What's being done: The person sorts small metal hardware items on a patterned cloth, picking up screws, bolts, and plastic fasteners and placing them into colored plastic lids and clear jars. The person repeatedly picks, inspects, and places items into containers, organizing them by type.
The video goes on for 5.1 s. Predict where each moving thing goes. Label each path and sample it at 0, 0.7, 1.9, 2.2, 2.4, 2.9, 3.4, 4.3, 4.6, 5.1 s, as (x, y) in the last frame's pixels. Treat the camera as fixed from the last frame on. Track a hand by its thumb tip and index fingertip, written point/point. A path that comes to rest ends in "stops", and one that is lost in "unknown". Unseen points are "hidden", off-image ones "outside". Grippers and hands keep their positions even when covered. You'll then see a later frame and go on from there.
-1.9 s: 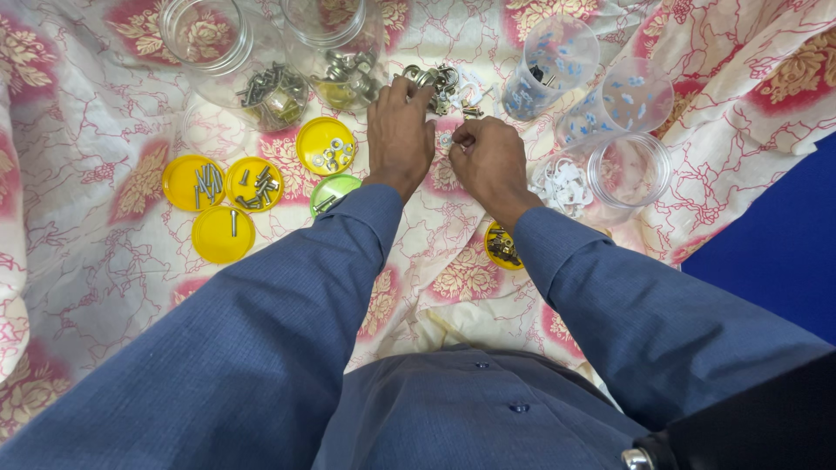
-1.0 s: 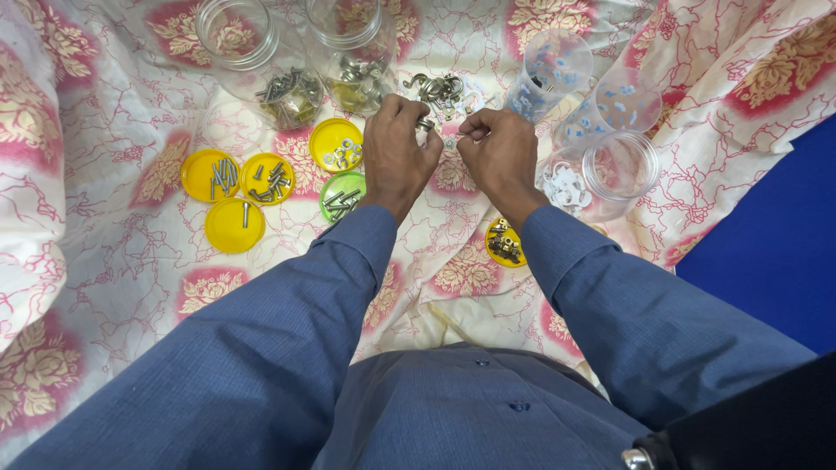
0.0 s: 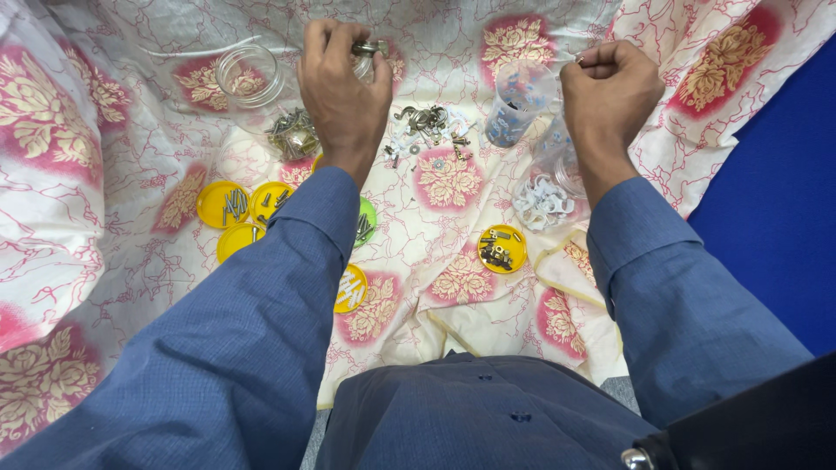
small silver screw: (579, 57) hidden hidden (450, 127) (449, 133) (452, 154) hidden hidden hidden hidden
curved metal clamp: (406, 112) (406, 112) hidden hidden hidden (424, 125) (359, 65) hidden hidden hidden
left hand: (376, 57)/(364, 39) (345, 60)/(329, 43) (424, 145)/(425, 113) (416, 132)/(421, 115) (411, 125)/(417, 121) (415, 127)/(422, 117) (361, 78)/(358, 65) (372, 83)/(362, 70) (427, 138)/(428, 126) (440, 172)/(439, 161)
right hand: (575, 66)/(584, 65) (599, 86)/(607, 86) (479, 94)/(484, 84) (452, 131)/(456, 120) (453, 140)/(456, 129) (449, 166)/(458, 150) (448, 220)/(463, 189) (451, 218)/(462, 195) stops

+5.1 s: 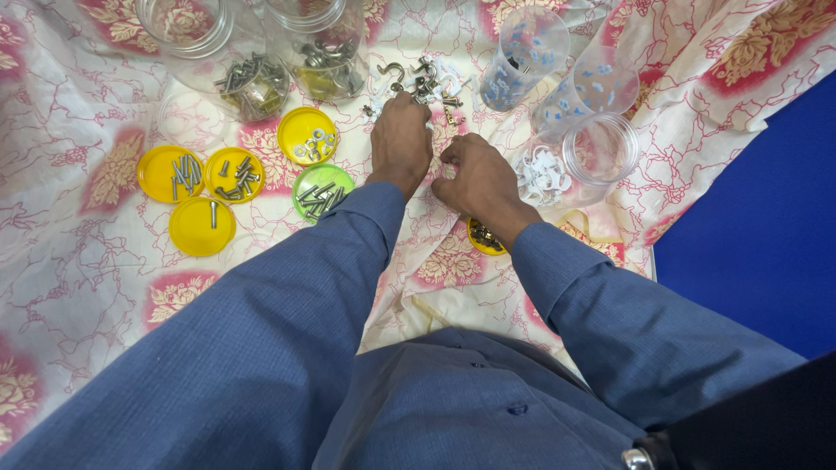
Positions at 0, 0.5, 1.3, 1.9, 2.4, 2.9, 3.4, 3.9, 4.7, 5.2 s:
curved metal clamp: (392, 70) (392, 70) (392, 70) (392, 70) (404, 82) (423, 131) (422, 136) (399, 166) (387, 198) hidden
dark curved metal clamp: (400, 89) (400, 89) (400, 89) hidden hidden hidden (428, 138) (403, 164) (391, 188) (399, 200)
left hand: (427, 134)/(426, 120) (411, 131)/(408, 123) (313, 132)/(305, 126) (420, 132)/(423, 91) (413, 127)/(424, 97) (424, 141)/(423, 128) (409, 138)/(419, 126) (399, 165)/(404, 153) (382, 182)/(387, 176) (392, 175)/(393, 175)
right hand: (438, 187)/(447, 161) (437, 188)/(445, 161) (439, 188)/(450, 163) (437, 186)/(447, 159) (438, 186)/(449, 160) (438, 195)/(449, 158) (438, 202)/(452, 158) (439, 201)/(452, 169) (390, 216)/(405, 174) (404, 217)/(421, 185)

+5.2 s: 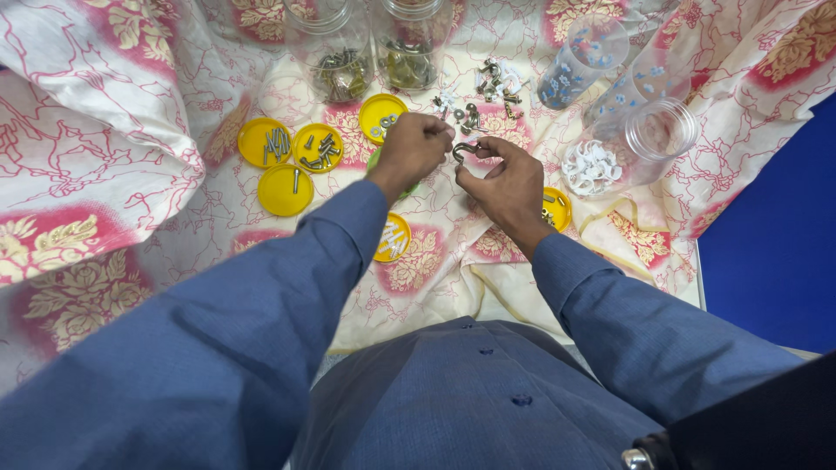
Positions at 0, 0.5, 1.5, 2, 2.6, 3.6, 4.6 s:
dark curved metal clamp: (462, 150) (461, 183) (483, 164) (482, 162) (469, 149) outside hidden
metal clamp with round end: (469, 117) (469, 117) (469, 117) (469, 117) (469, 117) (452, 101) (471, 92)
left hand: (450, 138)/(449, 139) (427, 114)/(426, 116) (464, 179)/(465, 173) (478, 182)/(486, 161) (458, 159)/(456, 153) outside (440, 50)/(431, 40)
right hand: (461, 172)/(478, 146) (460, 199)/(477, 170) (475, 179)/(491, 161) (479, 180)/(498, 162) (457, 171)/(480, 145) (454, 130)/(457, 93) (475, 95)/(479, 65)

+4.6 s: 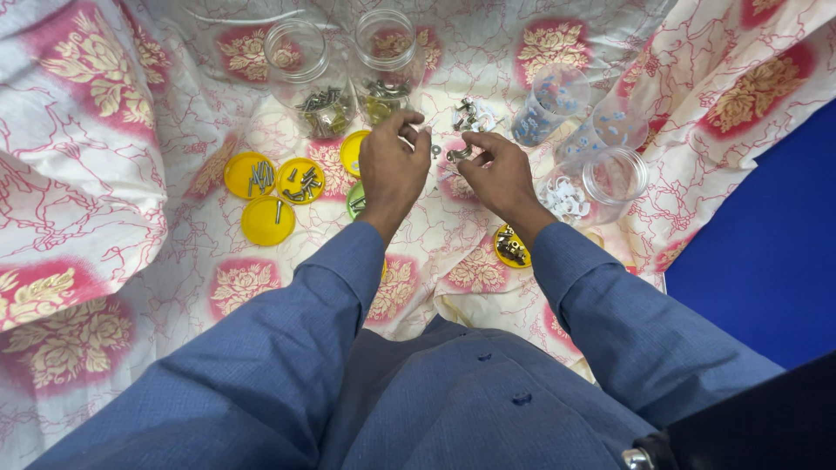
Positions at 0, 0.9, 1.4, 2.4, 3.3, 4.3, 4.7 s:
metal clamp with round end: (458, 154) (421, 151) (390, 56) (384, 43) hidden hidden hidden
left hand: (428, 131)/(420, 121) (417, 172)/(411, 160) (382, 75)/(375, 63) (371, 49)/(364, 34) (430, 204)/(427, 178) (437, 204)/(437, 169) (437, 205)/(437, 173)
right hand: (461, 166)/(466, 138) (446, 203)/(449, 177) (432, 234)/(443, 203) (435, 235)/(442, 207) (441, 223)/(448, 200) (448, 189)/(452, 152) (452, 181)/(457, 160)

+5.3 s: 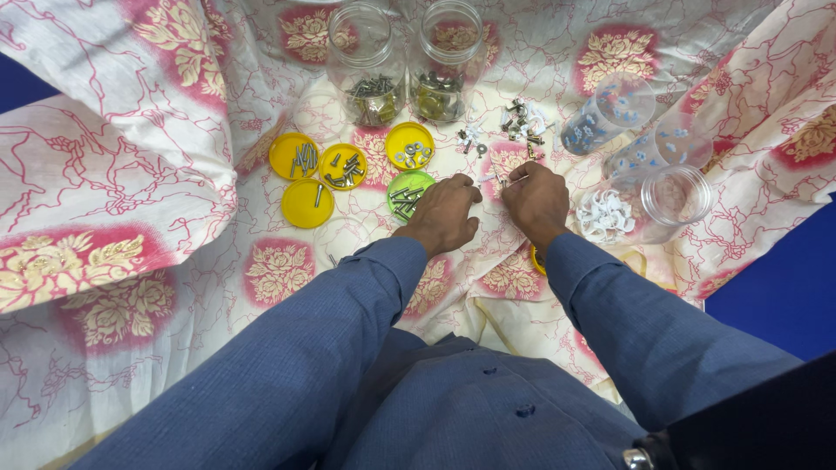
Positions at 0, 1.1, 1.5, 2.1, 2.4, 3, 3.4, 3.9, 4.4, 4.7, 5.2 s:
slim silver screw: (517, 180) (484, 216) (448, 218) (336, 245) (334, 245) (329, 245) stops
white plastic wall plug: (494, 174) (494, 174) (494, 174) (494, 174) (494, 174) (494, 174) (492, 220) (469, 231) (444, 244) (436, 260) (405, 275)
left hand: (474, 224)/(476, 201) (482, 226)/(481, 215) (444, 222)/(442, 213) (330, 245)/(329, 242) (342, 253)/(332, 246) (365, 230)/(356, 224) (402, 226)/(398, 218) (430, 244)/(427, 234) (439, 260)/(444, 236) (429, 263)/(430, 253) (406, 279)/(404, 267)
right hand: (509, 188)/(512, 182) (489, 226)/(491, 220) (478, 237)/(486, 218) (473, 240)/(482, 218) (472, 239)/(480, 218) (475, 222)/(484, 184) (485, 225)/(490, 212) (491, 230)/(493, 222) (451, 249)/(452, 230) (455, 249)/(457, 233) (465, 257)/(472, 230)

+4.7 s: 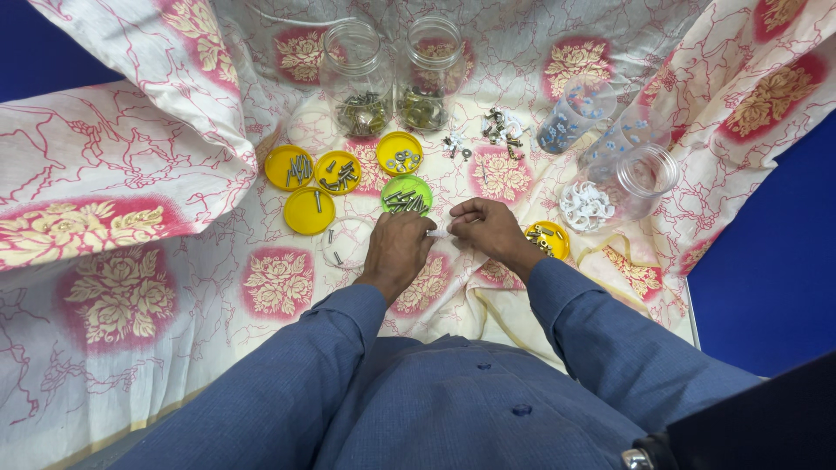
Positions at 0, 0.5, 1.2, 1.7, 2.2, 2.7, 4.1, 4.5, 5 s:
white plastic wall plug: (439, 234) (411, 250) hidden hidden hidden hidden hidden hidden hidden
small brass fastener: (513, 153) (513, 153) (513, 153) (513, 153) hidden hidden hidden (448, 219) (434, 246)
left hand: (431, 240)/(432, 232) (411, 256)/(408, 246) (406, 258)/(405, 245) (419, 266)/(418, 234) (425, 262)/(420, 233) (426, 260)/(422, 233) (421, 267)/(419, 242) (426, 258)/(421, 230) (432, 251)/(432, 243)
right hand: (454, 229)/(454, 216) (464, 237)/(469, 212) (466, 226)/(474, 198) (471, 205)/(492, 159) (473, 196)/(495, 152) (475, 191)/(499, 153) (485, 207)/(486, 201) (455, 221)/(450, 214) (446, 246)/(440, 237)

